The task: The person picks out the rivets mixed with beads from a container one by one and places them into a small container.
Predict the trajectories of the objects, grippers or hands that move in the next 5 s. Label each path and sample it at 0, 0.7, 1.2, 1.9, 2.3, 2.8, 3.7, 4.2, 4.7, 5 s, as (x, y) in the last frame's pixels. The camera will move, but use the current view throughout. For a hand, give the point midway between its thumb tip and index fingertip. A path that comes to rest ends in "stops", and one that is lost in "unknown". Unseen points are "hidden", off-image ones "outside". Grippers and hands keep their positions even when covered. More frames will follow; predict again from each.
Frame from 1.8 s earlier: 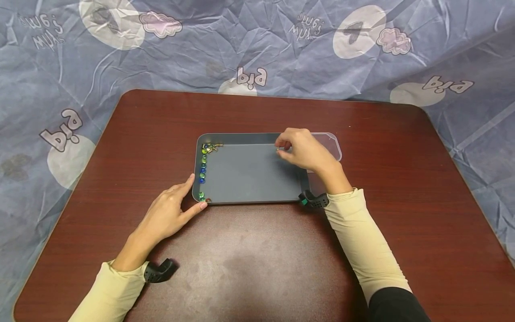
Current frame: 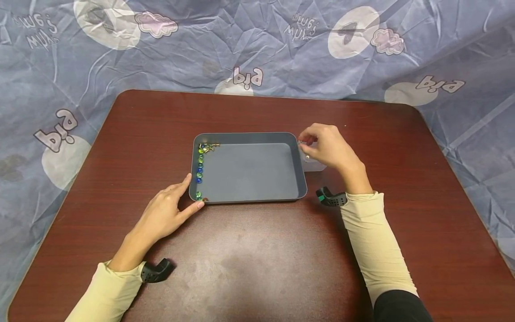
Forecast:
small metal rivet: (301, 147) (308, 157) (308, 157) (308, 157) (308, 157) (308, 157) hidden hidden hidden hidden
right hand: (307, 144) (320, 143) (321, 143) (317, 141) (315, 140) (310, 141) (298, 140) (292, 141) (285, 141) (282, 141)

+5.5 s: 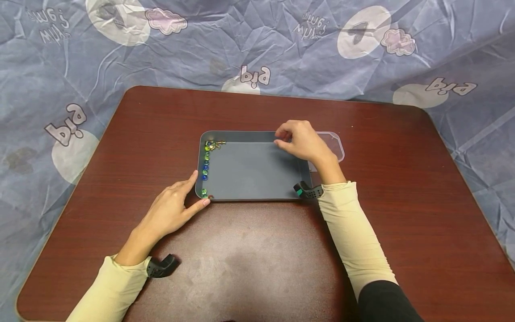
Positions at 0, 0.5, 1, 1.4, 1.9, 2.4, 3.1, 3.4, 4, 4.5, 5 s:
right hand: (282, 140) (276, 139) (271, 140) (267, 139) (263, 140) (259, 140) (257, 140) (254, 139) (249, 139) (245, 138) (240, 136)

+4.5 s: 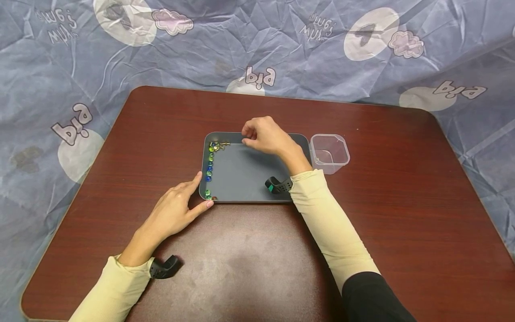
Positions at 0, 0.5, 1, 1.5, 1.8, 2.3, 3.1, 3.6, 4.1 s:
right hand: (249, 139) (245, 138) (241, 138) (237, 138) (236, 138) (231, 139) (224, 145) (225, 150) (227, 150)

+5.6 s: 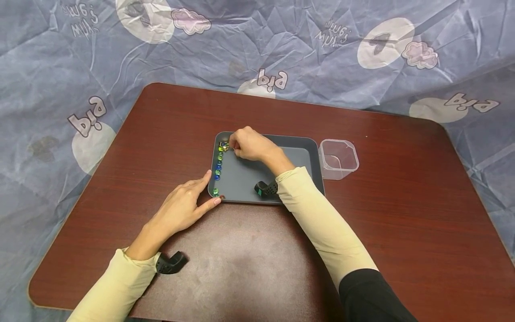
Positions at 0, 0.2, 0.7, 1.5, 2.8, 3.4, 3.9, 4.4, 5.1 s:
small metal rivet: (230, 148) (233, 147) (238, 147) (248, 148) (268, 146) (275, 146) (280, 146) (288, 146) (302, 148)
right hand: (239, 150) (241, 149) (246, 149) (256, 149) (274, 146) (281, 146) (287, 145) (295, 146) (308, 147)

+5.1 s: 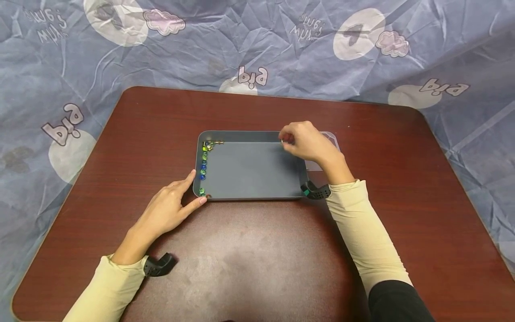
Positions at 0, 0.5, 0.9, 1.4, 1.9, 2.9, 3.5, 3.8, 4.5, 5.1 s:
small metal rivet: (282, 142) (289, 142) (295, 141) (302, 140) (310, 143) (314, 149) hidden hidden hidden hidden
right hand: (289, 141) (296, 140) (303, 140) (309, 139) (319, 140) (327, 143) (327, 141) (326, 141) (320, 138) (314, 138)

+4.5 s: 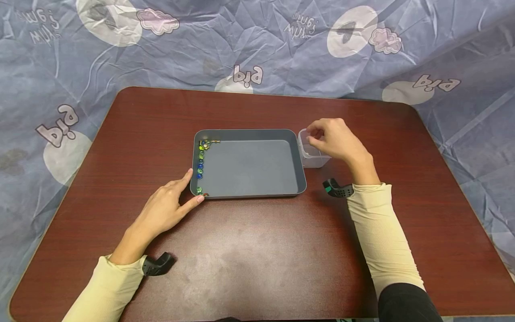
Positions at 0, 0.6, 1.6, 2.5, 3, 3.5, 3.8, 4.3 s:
right hand: (315, 135) (309, 135) (298, 137) (279, 136) (270, 135) (263, 133) (261, 133) (256, 133)

